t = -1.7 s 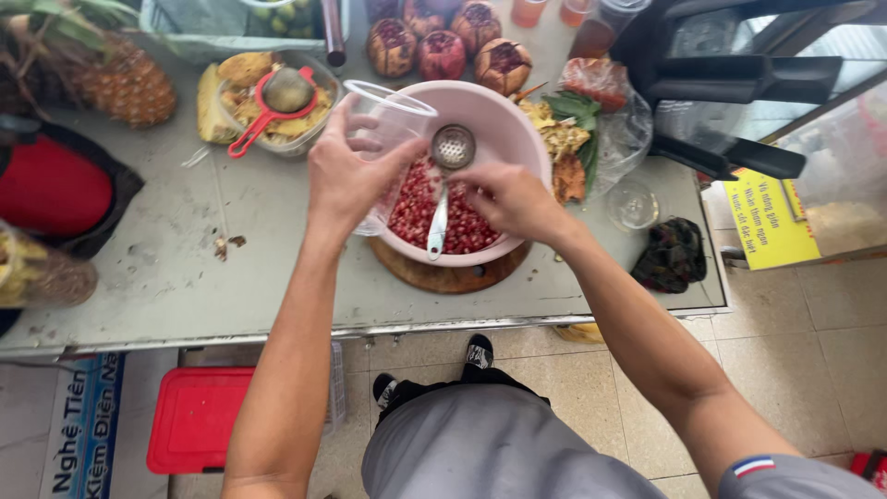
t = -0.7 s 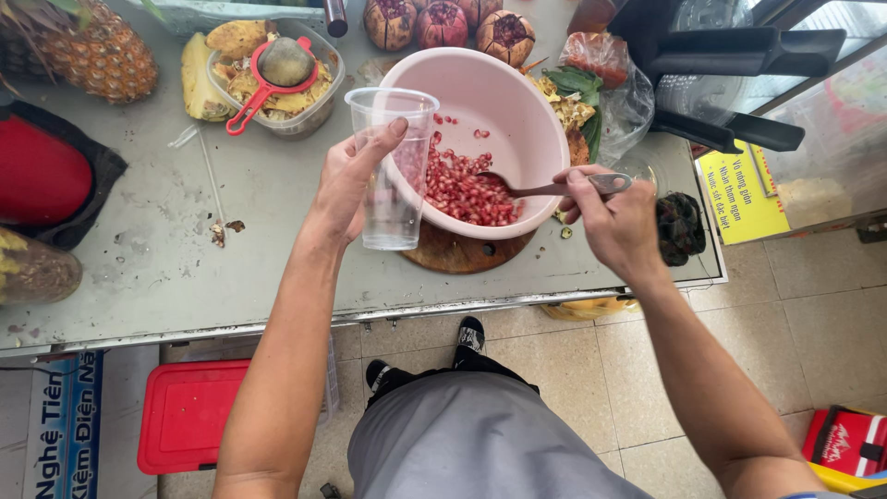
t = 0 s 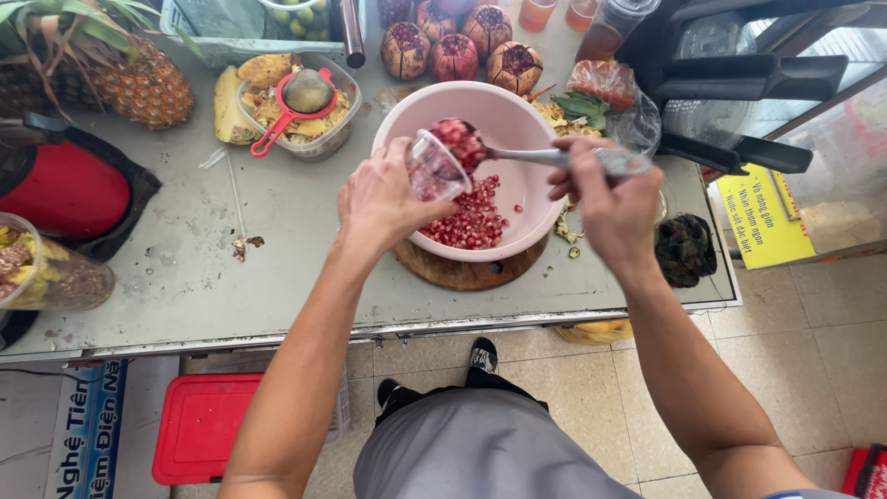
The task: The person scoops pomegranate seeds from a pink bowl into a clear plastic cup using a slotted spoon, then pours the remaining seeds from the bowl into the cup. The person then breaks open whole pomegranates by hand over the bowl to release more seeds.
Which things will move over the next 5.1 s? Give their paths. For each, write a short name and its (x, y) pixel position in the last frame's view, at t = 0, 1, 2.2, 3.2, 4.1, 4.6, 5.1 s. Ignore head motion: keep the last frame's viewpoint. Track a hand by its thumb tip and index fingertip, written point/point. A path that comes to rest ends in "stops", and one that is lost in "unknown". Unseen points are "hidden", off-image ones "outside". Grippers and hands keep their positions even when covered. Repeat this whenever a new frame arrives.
clear plastic cup: (432, 172) (370, 206) (372, 212) (436, 157) (391, 223) (380, 225) (404, 168)
metal slotted spoon: (529, 157) (498, 200) (460, 168) (512, 172) (487, 222) (495, 186) (481, 168)
left hand: (451, 211)/(403, 140) (404, 210)/(359, 162) (403, 219)/(356, 169) (459, 194)/(408, 124) (418, 221)/(401, 171) (412, 230)/(393, 181) (433, 197)/(377, 129)
right hand: (571, 148)/(553, 142) (526, 181)/(509, 185) (479, 187)/(470, 169) (560, 194)/(546, 174) (503, 219)/(497, 219) (537, 173)/(517, 175) (527, 189)/(512, 169)

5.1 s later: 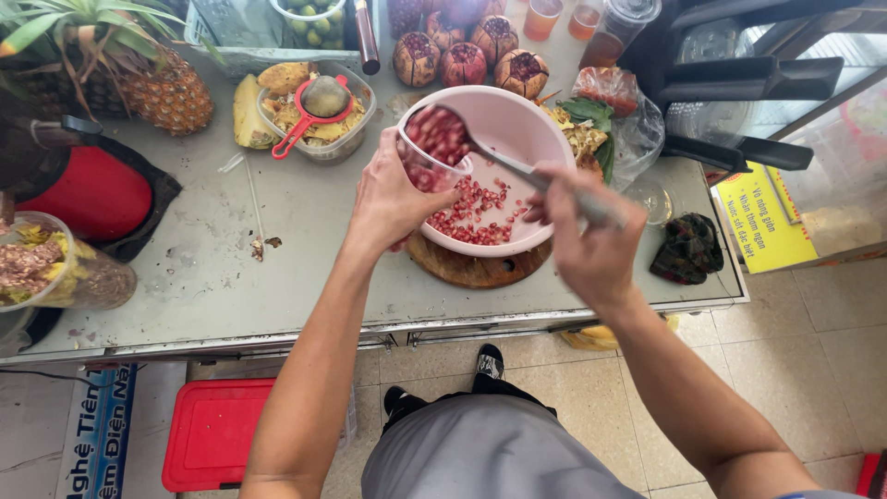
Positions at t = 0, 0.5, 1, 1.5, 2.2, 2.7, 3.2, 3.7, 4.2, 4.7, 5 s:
clear plastic cup: (430, 169) (386, 200) (397, 221) (424, 212) (410, 218) (436, 162) (453, 118) (406, 131) (431, 128) (489, 140) (480, 134)
metal slotted spoon: (510, 165) (548, 162) (480, 195) (571, 196) (516, 179) (569, 122) (614, 89) (498, 161) (570, 147) (612, 111) (560, 173)
left hand: (457, 197)/(404, 132) (420, 208)/(376, 151) (423, 217)/(400, 174) (451, 229)/(427, 166) (439, 233)/(416, 173) (465, 195)/(418, 131) (499, 154)/(432, 78) (457, 163)/(381, 91) (475, 156)/(415, 96) (521, 173)/(477, 109) (515, 167)/(473, 101)
right hand: (555, 184)/(539, 165) (554, 177)/(553, 156) (511, 224)/(492, 206) (588, 216)/(576, 197) (560, 165)/(540, 165) (641, 109)/(611, 107) (634, 162)/(634, 130) (518, 185)/(512, 166) (623, 143)/(603, 137) (652, 173)/(648, 142) (582, 184)/(575, 170)

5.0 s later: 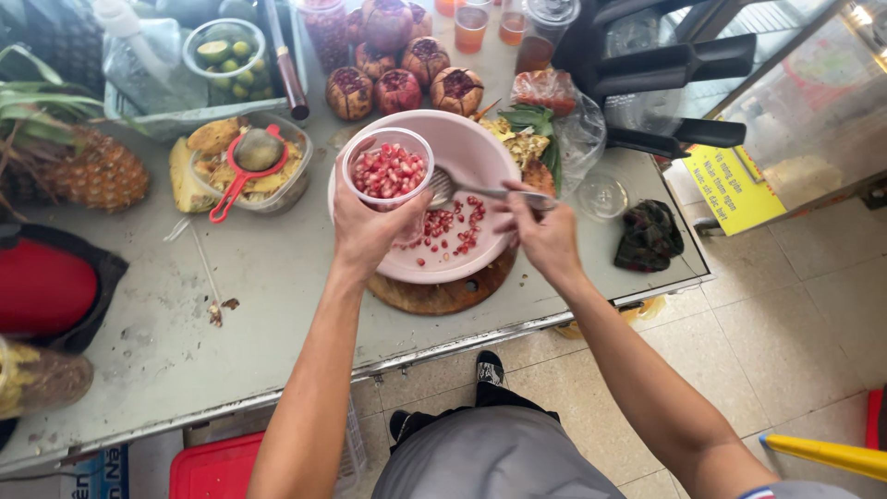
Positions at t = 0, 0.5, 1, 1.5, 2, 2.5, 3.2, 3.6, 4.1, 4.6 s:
clear plastic cup: (388, 172) (496, 150) (586, 144) (598, 155) (609, 214) (604, 215) (608, 209) (645, 116) (423, 62) outside
metal slotted spoon: (482, 191) (443, 217) stops
clear plastic lid: hidden hidden hidden (686, 23) (619, 206) (614, 203) (622, 193) (671, 99) (424, 34) outside
left hand: (430, 198)/(374, 140) (552, 183)/(513, 116) (643, 163)/(599, 101) (651, 170)/(600, 115) (649, 233)/(606, 176) (638, 238)/(598, 178) (643, 225)/(633, 187) (674, 149)/(629, 80) (467, 88)/(382, 17) (310, 126)/(302, 115)
right hand: (509, 196)/(502, 182) (604, 164)/(594, 163) (605, 51)/(642, 42) (687, 29)/(689, 16) (634, 182)/(629, 175) (637, 162)/(627, 170) (600, 201)/(603, 167) (658, 149)/(659, 50) (419, 81)/outside outside

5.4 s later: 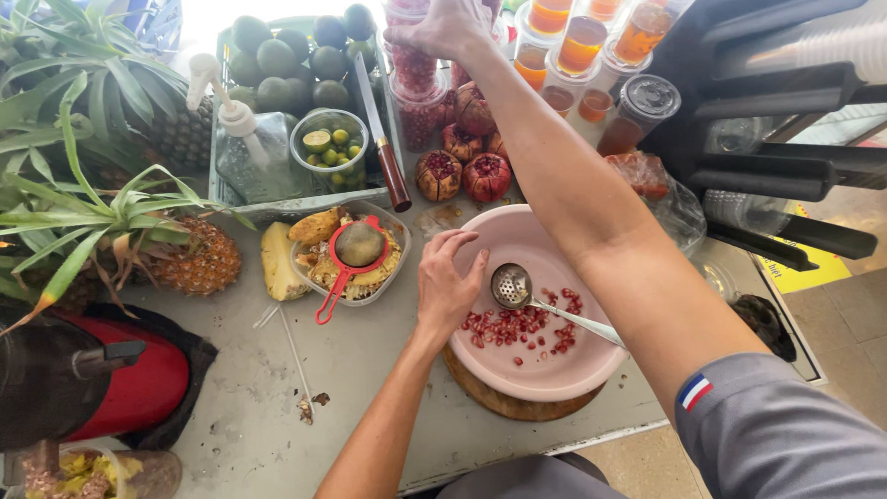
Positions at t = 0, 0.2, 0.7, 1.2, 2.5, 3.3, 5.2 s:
clear plastic cup: (413, 53) (421, 50) (442, 42) stops
metal slotted spoon: (552, 309) (552, 309) (550, 309) (582, 269) (657, 249) (751, 334) (751, 334)
pink plastic bowl: (538, 302) (538, 302) (538, 302) (538, 302) (538, 302) (611, 304) (632, 330)
left hand: (485, 254)/(475, 235) (485, 255)/(476, 236) (543, 260)/(538, 244) (569, 270)/(562, 252) (495, 274)/(475, 261) (587, 272)/(572, 249) (706, 260)/(701, 232)
right hand: (391, 36)/(426, 5) (425, 55)/(449, 4) (578, 351)/(597, 334) (656, 316)/(636, 295) (665, 289)/(668, 259) (608, 273)/(612, 245) unknown

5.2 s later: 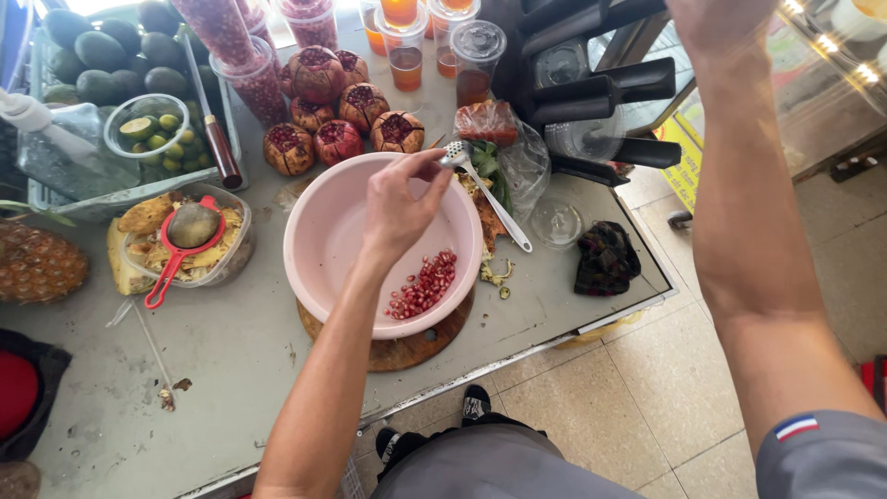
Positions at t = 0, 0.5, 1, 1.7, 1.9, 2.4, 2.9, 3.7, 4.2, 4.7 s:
pink plastic bowl: (383, 244) (383, 244) (394, 236) (399, 86) (375, 98) (359, 98) (367, 95) (368, 116) (368, 117) (372, 124)
clear plastic cup: hidden (421, 182) (163, 274) (350, 261) (353, 269) stops
left hand: (448, 173)/(442, 149) (472, 214)/(406, 128) (241, 246)/(157, 229) (401, 264)/(308, 218) (299, 226)/(247, 206) (247, 196)/(262, 185) (255, 209)/(273, 187) (257, 212)/(266, 215) (257, 207)/(261, 193) (264, 205)/(263, 196)

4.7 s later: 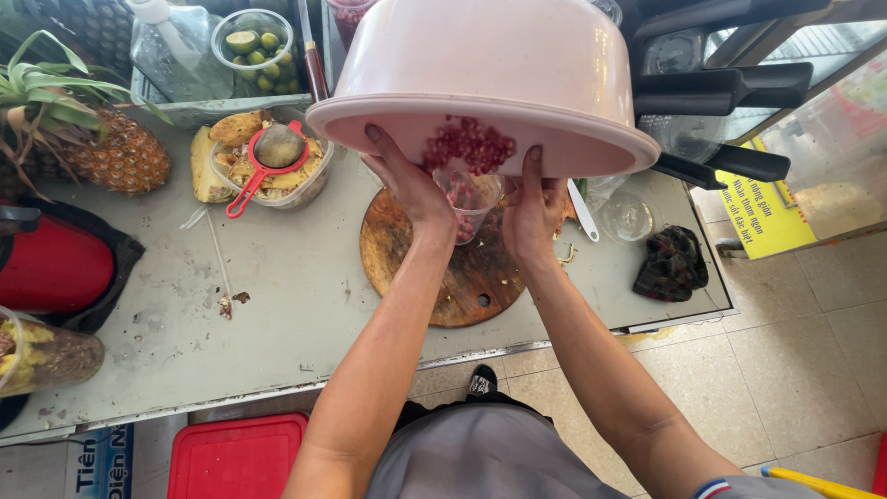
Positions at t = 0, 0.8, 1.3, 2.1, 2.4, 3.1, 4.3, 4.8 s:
pink plastic bowl: (484, 76) (498, 88) (549, 82) (495, 101) (486, 109) (498, 90) (369, 247) (421, 247)
clear plastic cup: (467, 205) (467, 205) (467, 205) (467, 205) (467, 205) (467, 205) (115, 273) (104, 267)
left hand: (372, 136)/(360, 129) (386, 132)/(367, 119) (407, 140)/(382, 107) (457, 134)/(367, 126) (441, 129)/(369, 126) (472, 151)/(366, 115) (180, 273)/(33, 267) (160, 262)/(15, 265)
right hand: (538, 157)/(542, 140) (549, 167)/(550, 155) (574, 163)/(570, 150) (550, 175)/(551, 168) (549, 177)/(548, 169) (555, 164)/(556, 152) (456, 237)/(455, 228) (485, 217)/(483, 210)

